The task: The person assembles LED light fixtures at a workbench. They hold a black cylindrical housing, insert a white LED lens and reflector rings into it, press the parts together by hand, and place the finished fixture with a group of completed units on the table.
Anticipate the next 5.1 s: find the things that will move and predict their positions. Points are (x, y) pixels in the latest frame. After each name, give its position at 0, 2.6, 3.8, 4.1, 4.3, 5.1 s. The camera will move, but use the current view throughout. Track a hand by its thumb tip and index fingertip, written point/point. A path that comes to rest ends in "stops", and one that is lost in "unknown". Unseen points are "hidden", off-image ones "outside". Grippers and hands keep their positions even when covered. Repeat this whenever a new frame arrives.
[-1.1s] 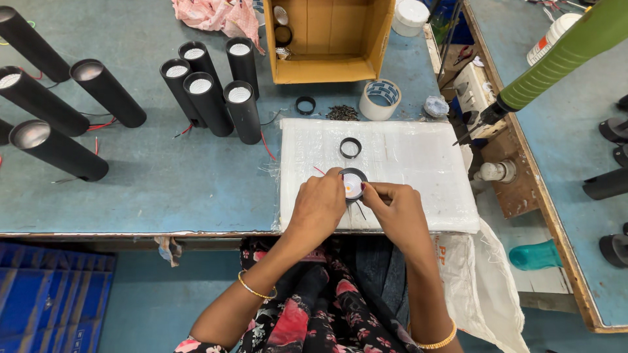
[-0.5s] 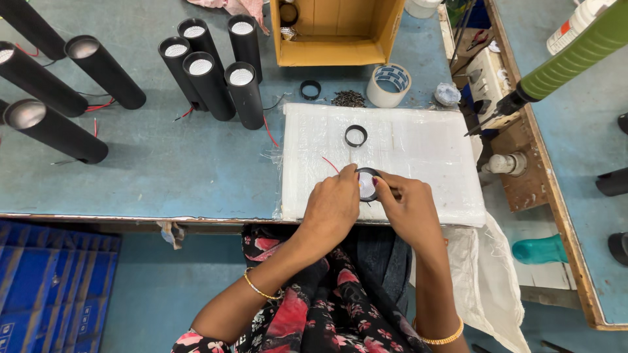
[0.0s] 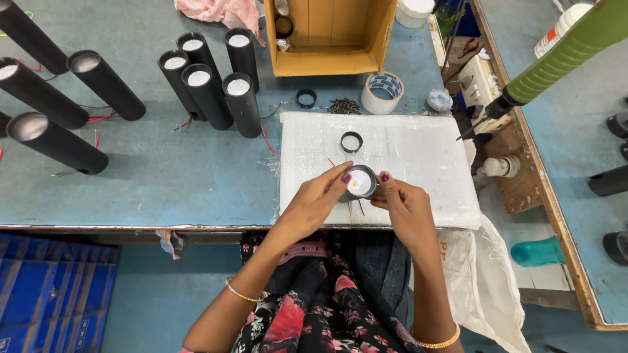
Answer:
black cylindrical housing with white lens: (357, 183) (203, 237) (351, 217) (359, 222) (357, 222) (356, 215)
left hand: (347, 184)/(348, 164) (250, 274)/(300, 132) (356, 242)/(348, 181) (361, 246)/(355, 184) (361, 246)/(353, 186) (361, 241)/(364, 192)
right hand: (385, 175)/(371, 179) (366, 190)/(356, 188) (376, 244)/(373, 222) (374, 250)/(375, 223) (369, 250)/(371, 220) (374, 214)/(365, 196)

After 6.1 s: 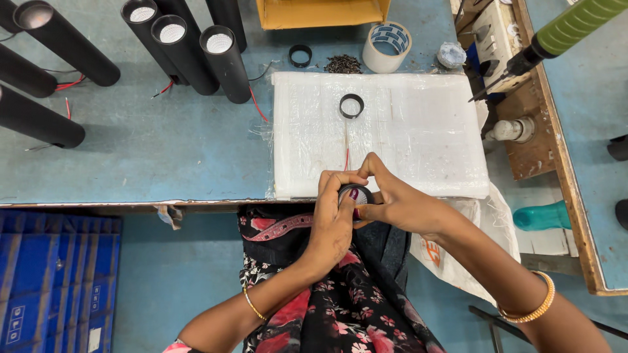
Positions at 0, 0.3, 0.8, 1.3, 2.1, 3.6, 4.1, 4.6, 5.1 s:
black cylindrical housing with white lens: (354, 200) (352, 187) (356, 201) (352, 205) (349, 174) (345, 192) (350, 185) (224, 106) (181, 81)
left hand: (349, 197)/(362, 183) (351, 184)/(365, 167) (354, 200)/(371, 185) (355, 210)/(368, 200) (335, 156)/(355, 151) (334, 211)/(331, 184) (352, 201)/(341, 160) (265, 111)/(236, 92) (218, 70)/(174, 52)
right hand: (360, 211)/(359, 184) (360, 191)/(362, 173) (365, 203)/(365, 186) (360, 219)/(346, 183) (365, 165)/(352, 160) (363, 184)/(363, 192) (374, 182)/(368, 179) (388, 130)/(378, 143) (388, 136)/(381, 146)

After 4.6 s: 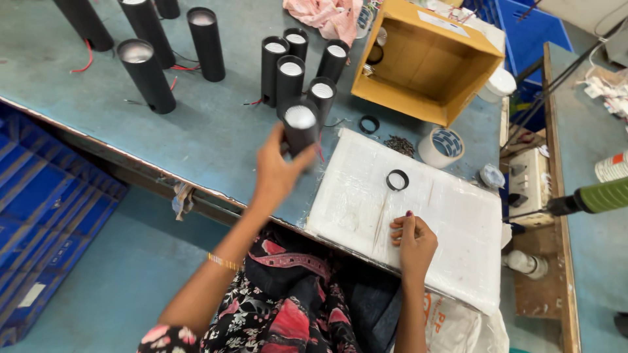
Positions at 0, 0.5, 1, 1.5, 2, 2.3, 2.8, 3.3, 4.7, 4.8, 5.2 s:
black cylindrical housing with white lens: (299, 132) (274, 99) stops
black cylindrical housing with LED chip: (147, 76) (147, 76) (147, 76) (147, 76) (159, 67) (267, 172) (368, 260) (367, 239) (364, 257) (363, 256) (369, 252)
left hand: (319, 151)/(300, 126) (295, 104)/(268, 77) (207, 103)/(154, 87) (232, 100)/(181, 82) (192, 58)/(141, 29) (277, 187)/(270, 146) (361, 279)/(379, 240) (363, 262)/(366, 220) (365, 274)/(365, 239) stops
right hand: (410, 214)/(396, 222) (408, 219)/(397, 226) (407, 219)/(398, 226) (408, 220)/(399, 226) (410, 222)/(404, 226) (409, 226)/(405, 230) (396, 236)/(393, 241) (398, 222)/(400, 217) (362, 48)/(373, 22) (363, 50)/(371, 25) (385, 110)/(382, 103)

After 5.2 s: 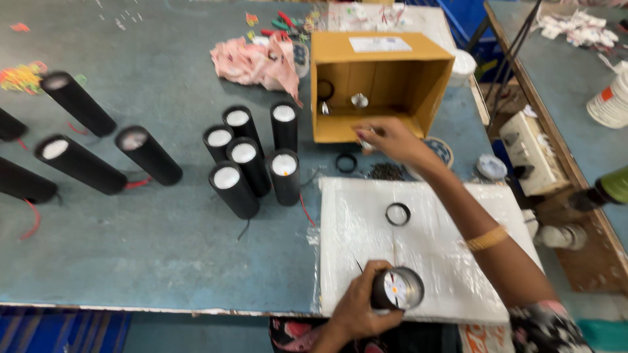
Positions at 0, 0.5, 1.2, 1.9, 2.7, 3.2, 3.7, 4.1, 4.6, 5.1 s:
black cylindrical housing with LED chip: (397, 289) (384, 278) (386, 295) (393, 301) (397, 303) (396, 303) (396, 301) (398, 296) stops
silver reflector cone: (369, 140) (393, 184) (443, 274) (406, 304) (405, 303) (405, 306) (406, 303) (406, 297) (408, 302) (407, 297)
left hand: (400, 311)/(390, 270) (392, 301)/(385, 262) (387, 318)/(392, 276) (395, 330)/(402, 280) (396, 329)/(404, 281) (397, 329)/(406, 282) (399, 328)/(407, 280) (401, 326)/(408, 279) stops
right hand: (357, 135)/(352, 128) (424, 279)/(412, 256) (440, 296)/(437, 250) (408, 336)/(417, 307) (415, 328)/(403, 294) (423, 330)/(403, 292) (415, 325)/(404, 287) (412, 313)/(424, 298) (420, 316)/(401, 284) (412, 318)/(409, 285)

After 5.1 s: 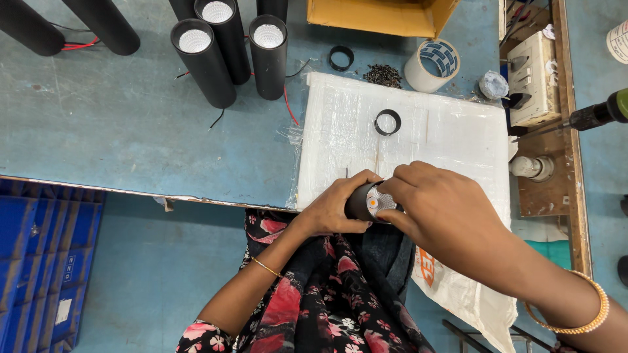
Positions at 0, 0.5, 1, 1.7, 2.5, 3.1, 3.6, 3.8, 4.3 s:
right hand: (381, 219)/(384, 191) (384, 218)/(390, 198) (388, 218)/(377, 188) (393, 217)/(383, 186) (399, 208)/(385, 186) (396, 198)/(395, 188) (391, 212)/(385, 183) (388, 212)/(382, 182) (383, 213)/(381, 184)

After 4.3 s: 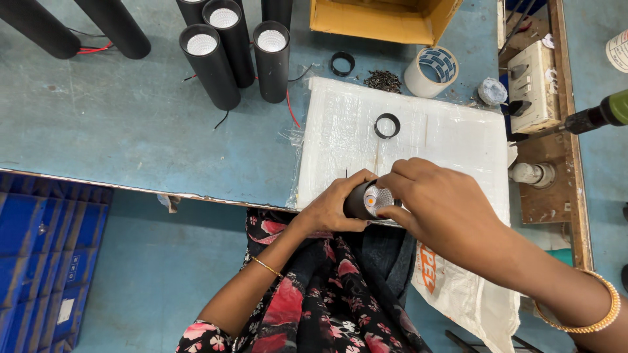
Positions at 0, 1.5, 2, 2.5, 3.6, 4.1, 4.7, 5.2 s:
right hand: (383, 215)/(381, 186) (392, 203)/(375, 189) (391, 206)/(382, 180) (390, 202)/(383, 181) (386, 217)/(372, 185) (385, 214)/(375, 185) (386, 216)/(377, 194) (388, 204)/(381, 190)

